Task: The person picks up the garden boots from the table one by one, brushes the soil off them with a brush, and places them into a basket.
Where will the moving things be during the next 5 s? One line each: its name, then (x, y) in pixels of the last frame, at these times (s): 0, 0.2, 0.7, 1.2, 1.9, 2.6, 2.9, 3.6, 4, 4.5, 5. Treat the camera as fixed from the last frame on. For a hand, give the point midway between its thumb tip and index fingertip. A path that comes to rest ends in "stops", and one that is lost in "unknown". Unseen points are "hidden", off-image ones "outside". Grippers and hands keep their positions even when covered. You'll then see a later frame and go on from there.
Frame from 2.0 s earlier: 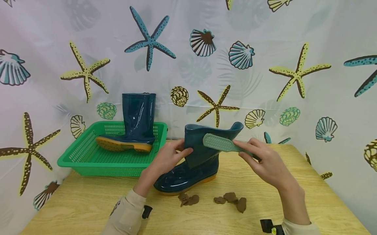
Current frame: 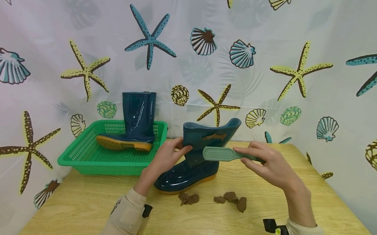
pale green scrubbing brush: (232, 155) (233, 145) (237, 149) (240, 144) (240, 149) (243, 147) (247, 141) (248, 140) (243, 146) (246, 142) (245, 142)
right hand: (238, 153) (238, 148) (242, 149) (245, 147) (245, 149) (248, 147) (250, 143) (250, 143) (246, 147) stops

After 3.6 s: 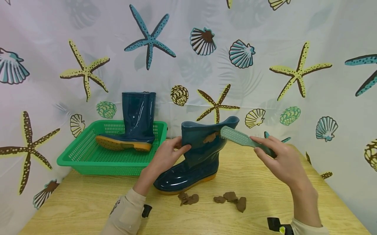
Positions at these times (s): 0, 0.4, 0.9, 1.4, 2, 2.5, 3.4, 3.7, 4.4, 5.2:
pale green scrubbing brush: (247, 140) (243, 146) (245, 142) (245, 142) (245, 144) (240, 142) (242, 141) (245, 143) (247, 146) (242, 142)
brown clump of soil: (211, 138) (210, 138) (210, 137) (210, 137) (212, 138) (213, 143) (222, 143) (222, 143) (221, 139) (222, 145)

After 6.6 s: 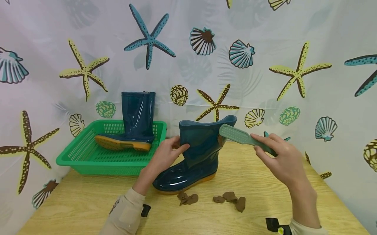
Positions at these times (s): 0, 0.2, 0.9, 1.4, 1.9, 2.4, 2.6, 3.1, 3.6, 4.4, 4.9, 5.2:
dark blue rubber boot with yellow sole: (197, 156) (197, 156) (197, 156) (198, 156) (197, 156) (197, 155) (198, 156) (199, 155) (200, 155) (204, 152) (202, 143) (200, 141)
pale green scrubbing brush: (247, 138) (243, 139) (246, 138) (244, 145) (243, 147) (245, 143) (245, 141) (245, 140) (245, 142) (246, 141) (246, 139) (247, 138)
brown clump of soil: (221, 140) (220, 140) (222, 140) (220, 144) (225, 154) (230, 166) stops
left hand: (186, 147) (186, 147) (187, 147) (188, 146) (189, 144) (189, 143) (191, 145) (191, 161) (190, 161) (191, 155) (188, 151) (186, 148)
right hand: (251, 142) (247, 142) (251, 141) (247, 146) (247, 148) (249, 145) (249, 143) (248, 143) (248, 144) (249, 143) stops

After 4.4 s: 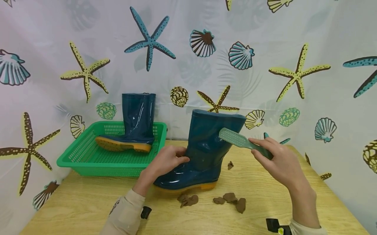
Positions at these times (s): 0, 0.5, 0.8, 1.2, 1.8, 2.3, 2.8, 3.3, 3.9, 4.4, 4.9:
dark blue rubber boot with yellow sole: (204, 153) (202, 144) (200, 142) (189, 131) (161, 122) (139, 120) (141, 126) (141, 129) (136, 134) (132, 135) (136, 132)
left hand: (192, 156) (189, 152) (186, 149) (178, 138) (147, 124) (125, 119) (125, 124) (128, 127) (125, 134) (122, 131) (140, 138)

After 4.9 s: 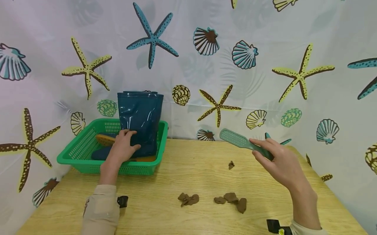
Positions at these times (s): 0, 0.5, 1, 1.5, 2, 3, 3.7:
pale green scrubbing brush: (246, 143) (249, 143) (249, 142) (249, 147) (250, 150) (253, 170) (250, 178)
left hand: (141, 137) (146, 137) (150, 136) (155, 138) (159, 141) (161, 142) (163, 145)
right hand: (249, 145) (251, 144) (252, 146) (251, 148) (250, 149) (249, 164) (251, 178)

